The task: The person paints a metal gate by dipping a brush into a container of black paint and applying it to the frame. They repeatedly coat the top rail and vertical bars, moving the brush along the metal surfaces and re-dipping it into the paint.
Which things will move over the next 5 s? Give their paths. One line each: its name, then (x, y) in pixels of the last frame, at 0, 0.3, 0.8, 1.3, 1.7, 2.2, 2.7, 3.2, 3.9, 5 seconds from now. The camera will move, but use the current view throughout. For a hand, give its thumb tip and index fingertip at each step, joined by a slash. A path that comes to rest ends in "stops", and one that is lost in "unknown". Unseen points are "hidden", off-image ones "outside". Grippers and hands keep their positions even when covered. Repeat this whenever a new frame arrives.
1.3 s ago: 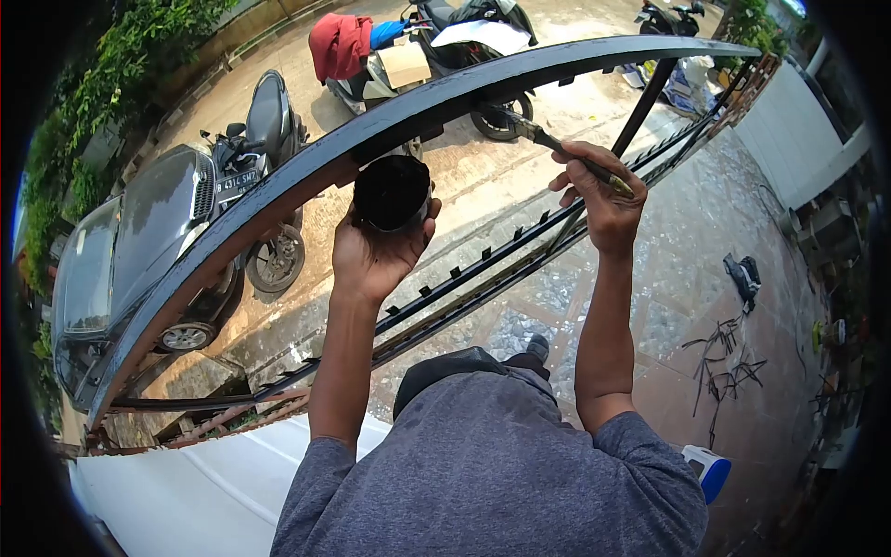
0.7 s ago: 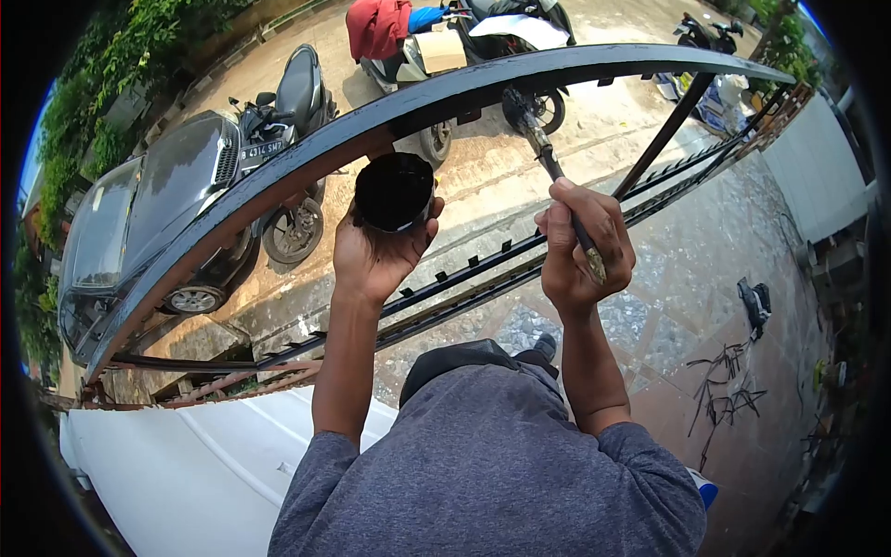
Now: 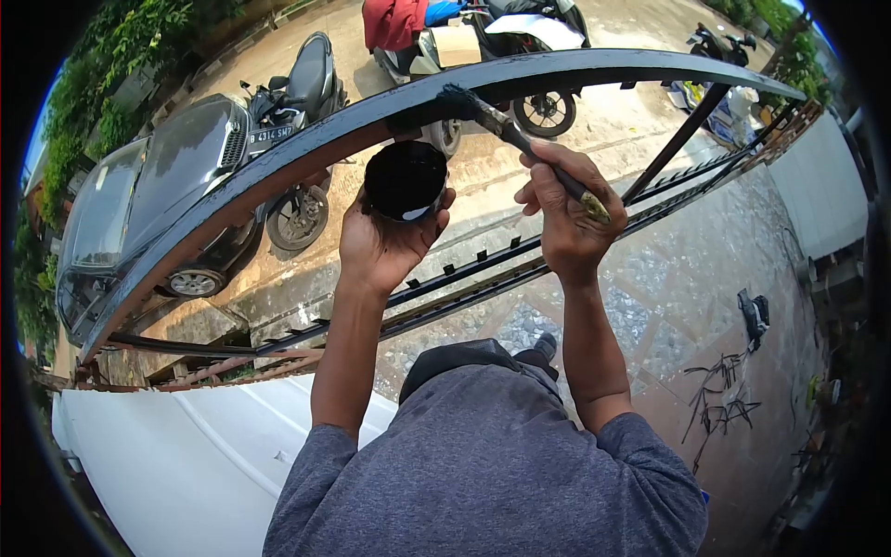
small black paint container: (405, 181) (402, 179) (396, 186) (390, 183) (387, 187) (386, 186) (385, 187) (399, 174) (499, 153) (620, 133)
paintbrush: (523, 145) (528, 147) (447, 183) (520, 146) (484, 169) (460, 158) (431, 187) (552, 139) (694, 133) (748, 120)
left hand: (374, 177)/(420, 158) (368, 172)/(415, 153) (363, 178)/(407, 156) (356, 179)/(402, 158) (352, 185)/(398, 164) (352, 184)/(396, 161) (349, 178)/(389, 159) (372, 162)/(421, 151) (477, 138)/(520, 137) (609, 118)/(630, 124)
right hand: (538, 173)/(532, 149) (545, 170)/(541, 144) (473, 211)/(468, 188) (532, 176)/(538, 149) (500, 198)/(500, 175) (474, 183)/(474, 157) (446, 212)/(438, 186) (561, 162)/(565, 139) (688, 147)/(697, 134) (746, 124)/(750, 117)

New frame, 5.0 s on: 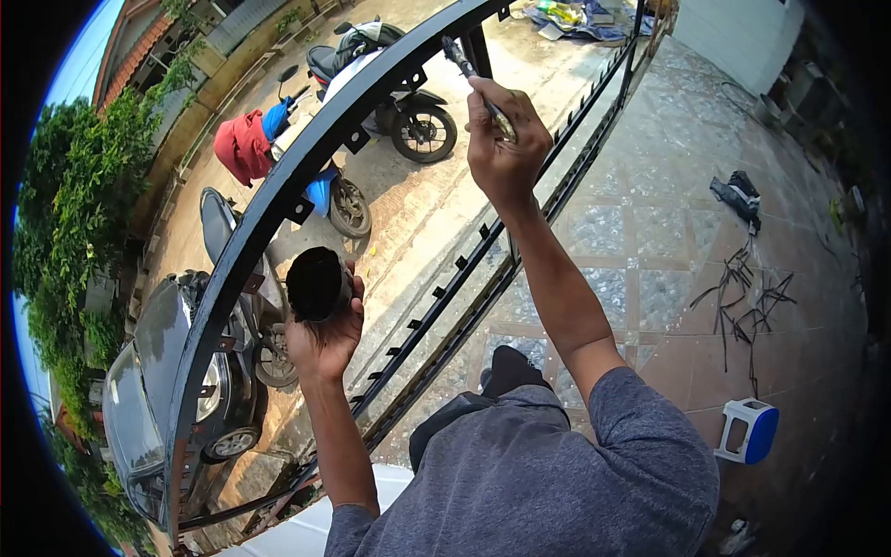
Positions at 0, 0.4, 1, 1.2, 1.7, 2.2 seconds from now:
small black paint container: (319, 284) (357, 244) (421, 209) (420, 221) (415, 229) (386, 305)
paintbrush: (477, 86) (526, 47) (564, 12) outside outside (556, 43)
left hand: (297, 282)/(328, 258) (333, 243)/(364, 217) (398, 205)/(424, 180) (398, 219)/(420, 193) (397, 230)/(413, 201) (364, 314)/(380, 275)
right hand: (479, 96)/(476, 80) (533, 55)/(529, 45) (571, 19)/(564, 8) outside (568, 5)/outside (581, 50)/(570, 40)

